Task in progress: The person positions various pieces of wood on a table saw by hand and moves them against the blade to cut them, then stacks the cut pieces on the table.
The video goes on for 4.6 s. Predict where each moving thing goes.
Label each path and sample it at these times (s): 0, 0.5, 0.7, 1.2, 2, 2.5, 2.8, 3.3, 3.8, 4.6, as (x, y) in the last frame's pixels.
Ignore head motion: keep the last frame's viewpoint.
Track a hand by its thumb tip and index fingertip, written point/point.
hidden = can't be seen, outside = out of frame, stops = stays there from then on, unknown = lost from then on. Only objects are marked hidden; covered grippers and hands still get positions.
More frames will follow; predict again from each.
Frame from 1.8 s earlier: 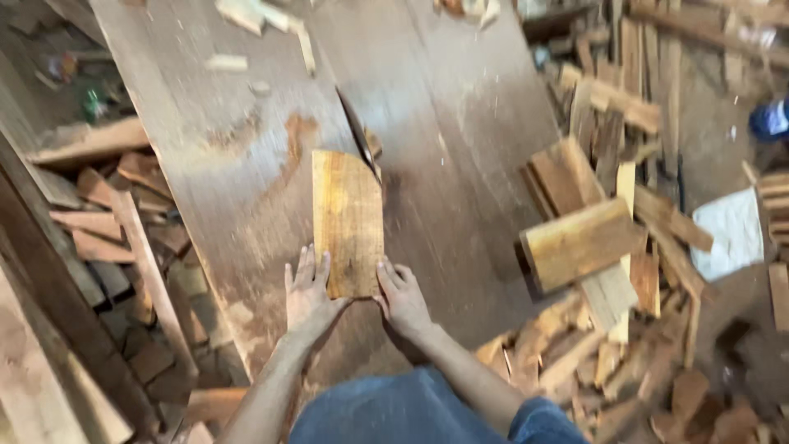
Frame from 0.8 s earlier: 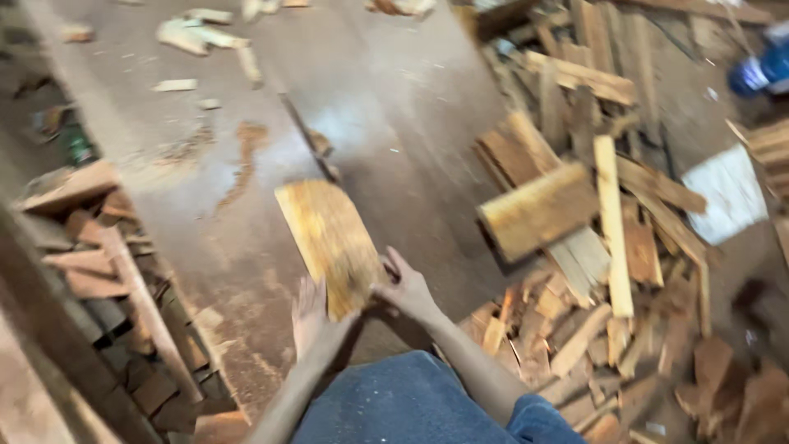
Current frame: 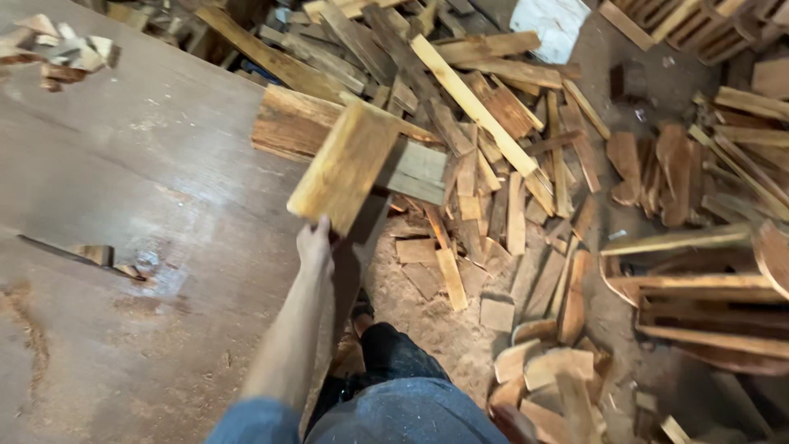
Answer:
golden-brown wooden board: (344, 168) (194, 399) outside outside (36, 442) (16, 435) outside outside outside (12, 441)
left hand: (323, 221)/(327, 223) (213, 430)/(191, 438) (227, 437)/(156, 437) outside/(86, 432) outside/(73, 418) (142, 441)/(61, 415) outside/(63, 421) (165, 432)/(81, 429) (136, 395)/(38, 411) (189, 398)/(103, 428)
right hand: (496, 388)/(491, 388) (315, 357)/(313, 362) (260, 360)/(263, 379) (214, 353)/(220, 370) (202, 348)/(207, 366) (187, 337)/(194, 355) (188, 342)/(197, 359) (177, 365)/(190, 387) (126, 347)/(152, 372) (179, 360)/(206, 360)

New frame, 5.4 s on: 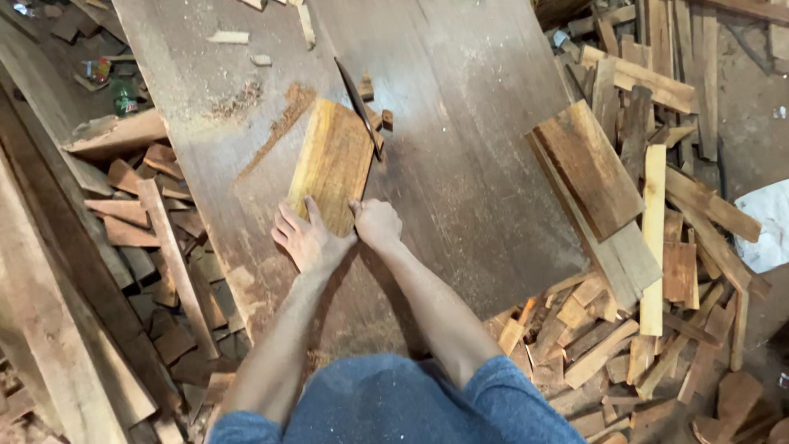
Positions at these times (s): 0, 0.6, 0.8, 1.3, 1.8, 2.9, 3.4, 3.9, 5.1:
golden-brown wooden board: (332, 166) (350, 195) (351, 193) (349, 182) (349, 197) (411, 64) (415, 70) (458, 50) hidden
left hand: (354, 228)/(306, 194) (376, 245)/(332, 227) (377, 240)/(334, 225) (376, 226)/(336, 215) (390, 243)/(341, 237) (380, 302)/(385, 305) (383, 307)/(388, 307) (379, 299)/(385, 302) (486, 283)/(484, 281)
right hand: (352, 203)/(363, 217) (376, 225)/(388, 238) (378, 221)/(390, 234) (381, 203)/(392, 214) (390, 225)/(399, 226) (449, 57)/(446, 58) (440, 80)/(441, 82) (482, 66)/(483, 68) (571, 367)/(570, 367)

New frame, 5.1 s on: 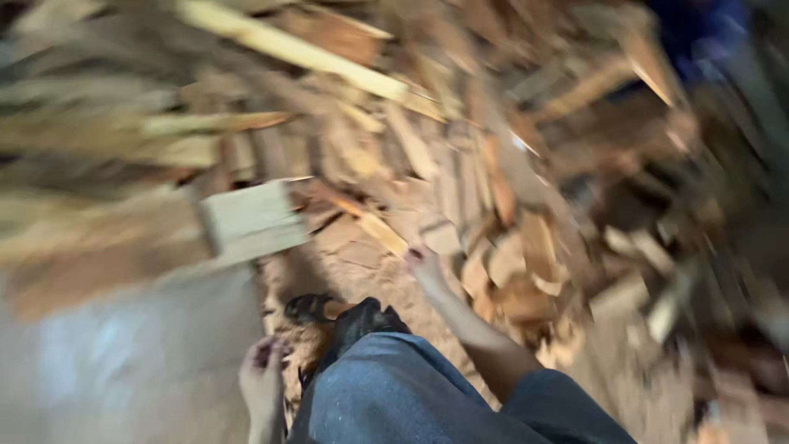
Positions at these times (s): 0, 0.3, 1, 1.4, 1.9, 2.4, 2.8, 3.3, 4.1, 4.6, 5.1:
dark brown wooden board: (105, 253) (105, 253) (252, 416) (262, 437) (252, 421) (252, 421) (252, 421) (252, 421) (252, 421) hidden hidden
long pale wooden plank: (240, 226) (240, 226) (240, 226) (173, 318) outside outside outside outside outside (247, 434) (237, 383)
pale square wood piece: hidden hidden hidden hidden hidden hidden hidden hidden (13, 411) (95, 336) (164, 355)
left hand: (274, 344)/(275, 338) (257, 434)/(258, 427) (314, 403)/(244, 418) outside outside outside outside outside outside outside (262, 386)/(265, 400)
right hand: (402, 254)/(406, 245) (235, 276)/(210, 219) (287, 303)/(231, 267) (268, 251)/(201, 235) (217, 364)/(149, 403) (197, 395)/(127, 427) (186, 399)/(113, 428) (168, 404)/(92, 432) (90, 392)/outside (144, 342)/(95, 306) (193, 296)/(153, 374)

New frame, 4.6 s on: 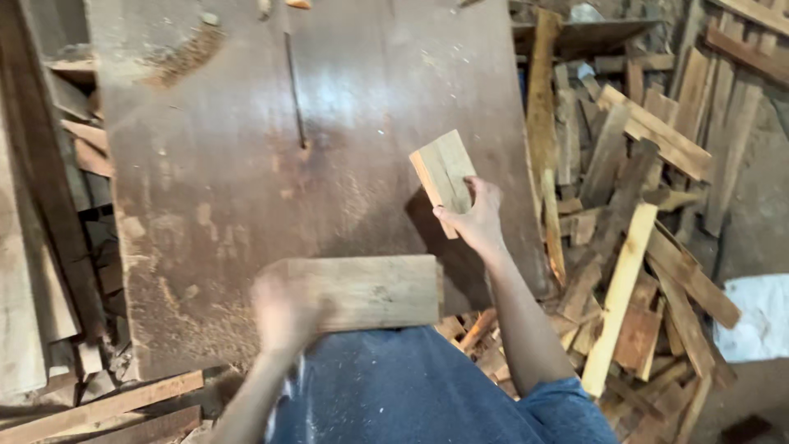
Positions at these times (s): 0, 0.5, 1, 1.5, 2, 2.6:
long pale wooden plank: (357, 292) (395, 281) (445, 284) stops
pale square wood piece: (445, 180) (469, 261) (337, 235) (320, 228) (322, 226) (314, 230)
left hand: (331, 304)/(304, 273) (383, 295)/(362, 292) (322, 264)/(325, 243) (296, 267)/(303, 236) (296, 266)/(299, 234) (307, 271)/(270, 238)
right hand: (437, 212)/(465, 179) (524, 292)/(447, 247) (350, 286)/(364, 253) (359, 271)/(363, 253) (359, 268)/(363, 252) (350, 275)/(350, 243)

